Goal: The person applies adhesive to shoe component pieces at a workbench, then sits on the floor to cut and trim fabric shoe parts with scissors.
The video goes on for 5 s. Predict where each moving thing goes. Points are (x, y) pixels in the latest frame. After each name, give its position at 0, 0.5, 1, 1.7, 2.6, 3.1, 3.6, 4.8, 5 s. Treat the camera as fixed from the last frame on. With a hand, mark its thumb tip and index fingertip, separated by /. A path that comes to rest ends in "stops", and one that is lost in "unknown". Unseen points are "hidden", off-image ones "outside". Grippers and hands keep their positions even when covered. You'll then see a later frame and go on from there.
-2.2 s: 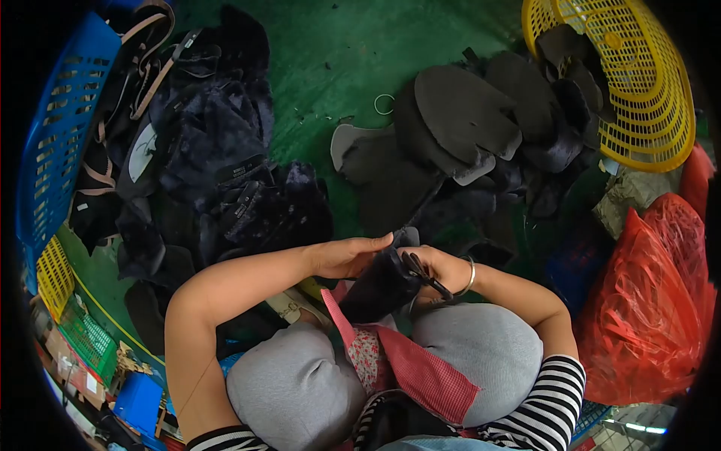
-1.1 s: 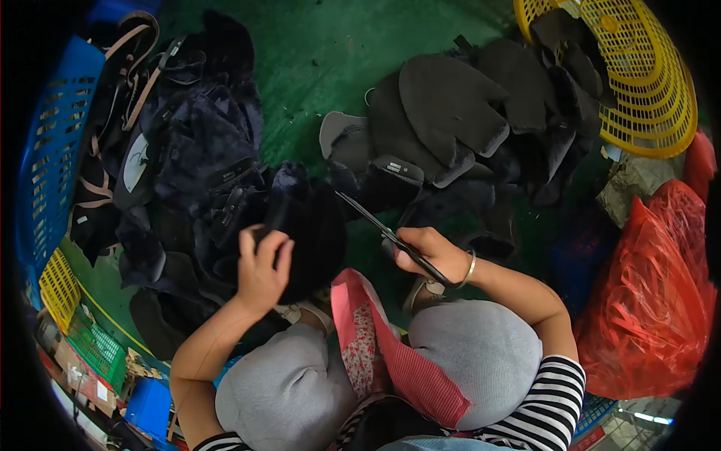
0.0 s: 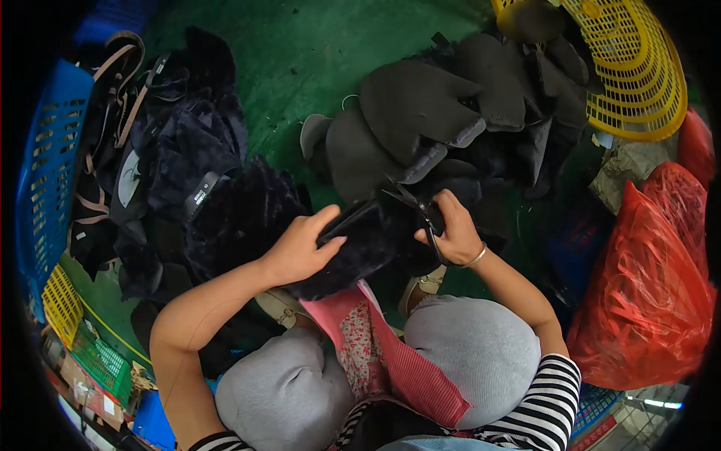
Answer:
black-handled scissors: (421, 210) (393, 218) (421, 162) (388, 220) (421, 213) (404, 223) (442, 145) (455, 206) (445, 203)
dark fur-lined shoe piece: (355, 248) (293, 263) (251, 233) (251, 233) hidden hidden hidden hidden hidden
dark fur-lined shoe piece: (360, 158) (360, 158) (360, 158) (359, 267) (254, 226) (254, 226) hidden hidden hidden
dark fur-lined shoe piece: (417, 108) (417, 108) (417, 108) (417, 108) (356, 215) (380, 260) (268, 232) (267, 207) (267, 207)
dark fur-lined shoe piece: (493, 79) (493, 79) (493, 79) (493, 79) (493, 79) (493, 79) (493, 79) (376, 189) (391, 204)
left hand: (343, 240)/(339, 225) (272, 260)/(268, 250) (368, 234)/(365, 191) (343, 266)/(344, 257) (352, 202)/(351, 192) (380, 244)/(383, 243) (222, 214)/(217, 184) (386, 154)/(384, 154) (376, 182)/(372, 183)
right hand: (414, 233)/(435, 207) (380, 248)/(405, 238) (393, 185)/(407, 183) (382, 226)/(397, 254) (419, 233)/(426, 246) (400, 239)/(416, 251) (430, 166)/(450, 166) (454, 217)/(450, 232) (447, 207)/(443, 233)

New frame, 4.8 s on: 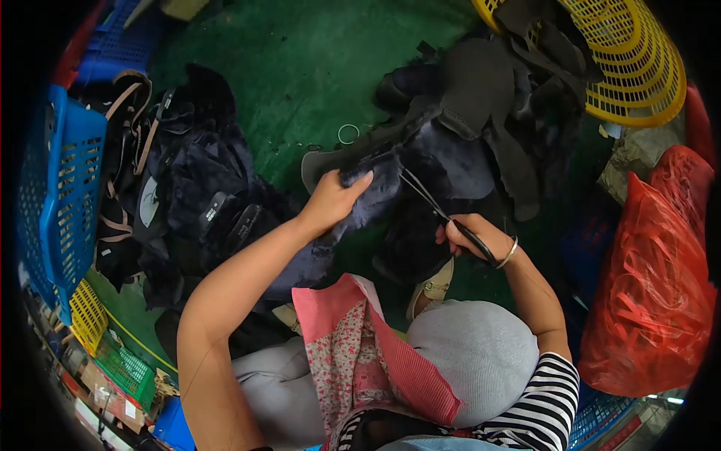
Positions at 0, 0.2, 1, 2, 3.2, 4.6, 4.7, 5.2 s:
black-handled scissors: (443, 214) (432, 212) (487, 148) (413, 189) (452, 164) (414, 197) (424, 198) (440, 213)
dark fur-lined shoe piece: (355, 205) (372, 218) (291, 220) (291, 220) hidden hidden hidden hidden
dark fur-lined shoe piece: (475, 85) (475, 85) (475, 85) (386, 241) (354, 256) (204, 120) (206, 112) (225, 104)
left hand: (368, 171)/(369, 170) (362, 197)/(362, 198) (415, 163)/(363, 114) (362, 253)/(359, 244) (304, 244)/(312, 212) (232, 163)/(206, 119) (236, 152)/(209, 108) (377, 233)/(372, 197)
right hand: (441, 225)/(442, 240) (431, 217)/(435, 241) (494, 152)/(478, 190) (406, 212)/(420, 209) (448, 174)/(448, 190) (411, 220)/(423, 212) (420, 220)/(431, 212) (434, 222)/(448, 215)

